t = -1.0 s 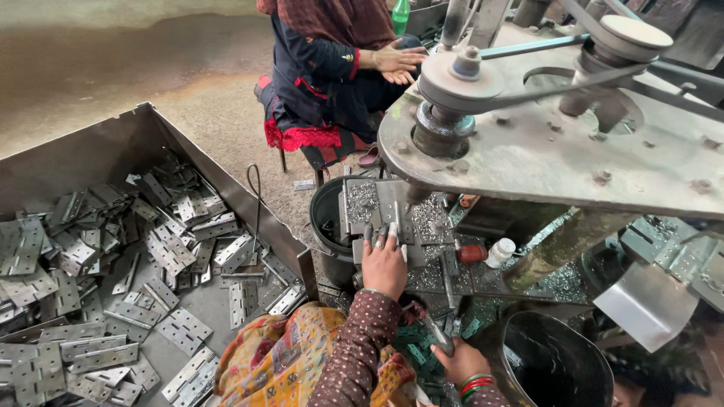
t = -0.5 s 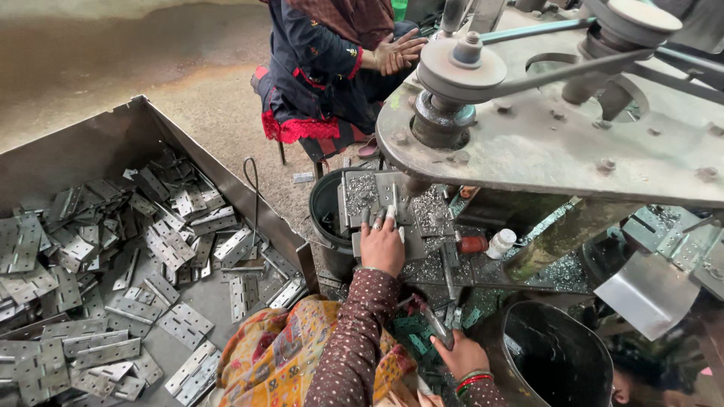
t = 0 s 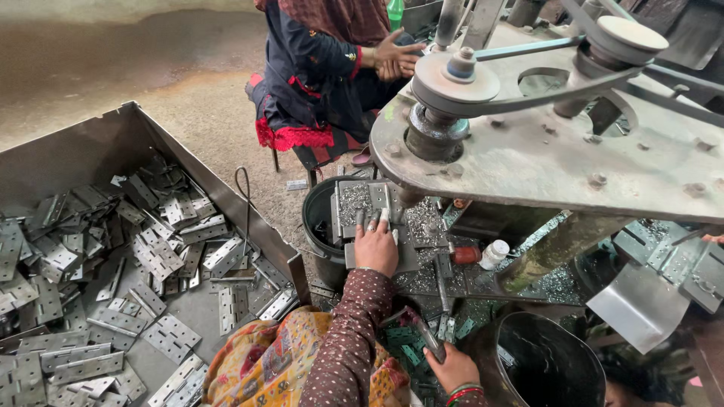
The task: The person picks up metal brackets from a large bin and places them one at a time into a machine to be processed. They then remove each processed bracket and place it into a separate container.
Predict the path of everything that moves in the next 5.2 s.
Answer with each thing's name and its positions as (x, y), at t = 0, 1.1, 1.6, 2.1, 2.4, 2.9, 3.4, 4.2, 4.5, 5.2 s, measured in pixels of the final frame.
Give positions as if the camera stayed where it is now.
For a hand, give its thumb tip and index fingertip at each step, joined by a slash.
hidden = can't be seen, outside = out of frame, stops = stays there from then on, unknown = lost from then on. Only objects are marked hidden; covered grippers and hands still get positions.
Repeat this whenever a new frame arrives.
steel hinge bracket: hidden hidden (158, 251) (171, 319) (273, 306) (400, 254) (392, 234) (389, 227) (387, 223) (388, 209)
metal machine lever handle: (430, 339) hidden hidden hidden (443, 324) (440, 328) (436, 328) (433, 340) (437, 327) (435, 339)
left hand: (390, 238)/(389, 239) (189, 297)/(166, 291) (177, 267)/(160, 263) (196, 326)/(185, 319) (271, 335)/(268, 313) (411, 288)/(403, 262) (401, 263)/(396, 254) (398, 253)/(394, 250) (397, 248)/(392, 247) (391, 239)/(389, 241)

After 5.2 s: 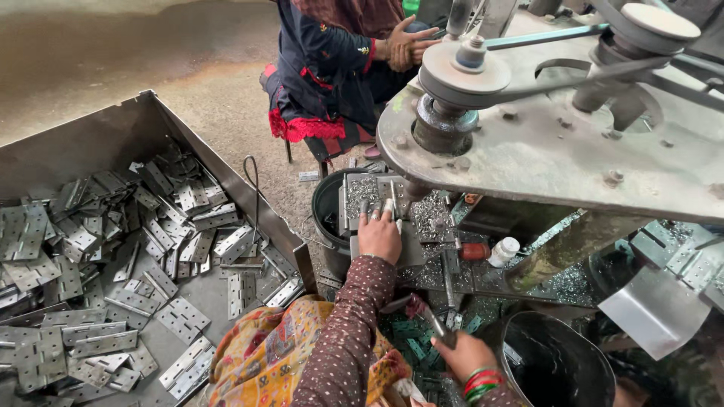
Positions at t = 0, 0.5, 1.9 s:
metal machine lever handle: (438, 328) (439, 317) (442, 307)
left hand: (393, 228)/(392, 230) (390, 223)/(388, 227) (409, 278)/(404, 258)
right hand: (432, 340)/(454, 344) (434, 334)/(450, 339) (437, 323)/(458, 326)

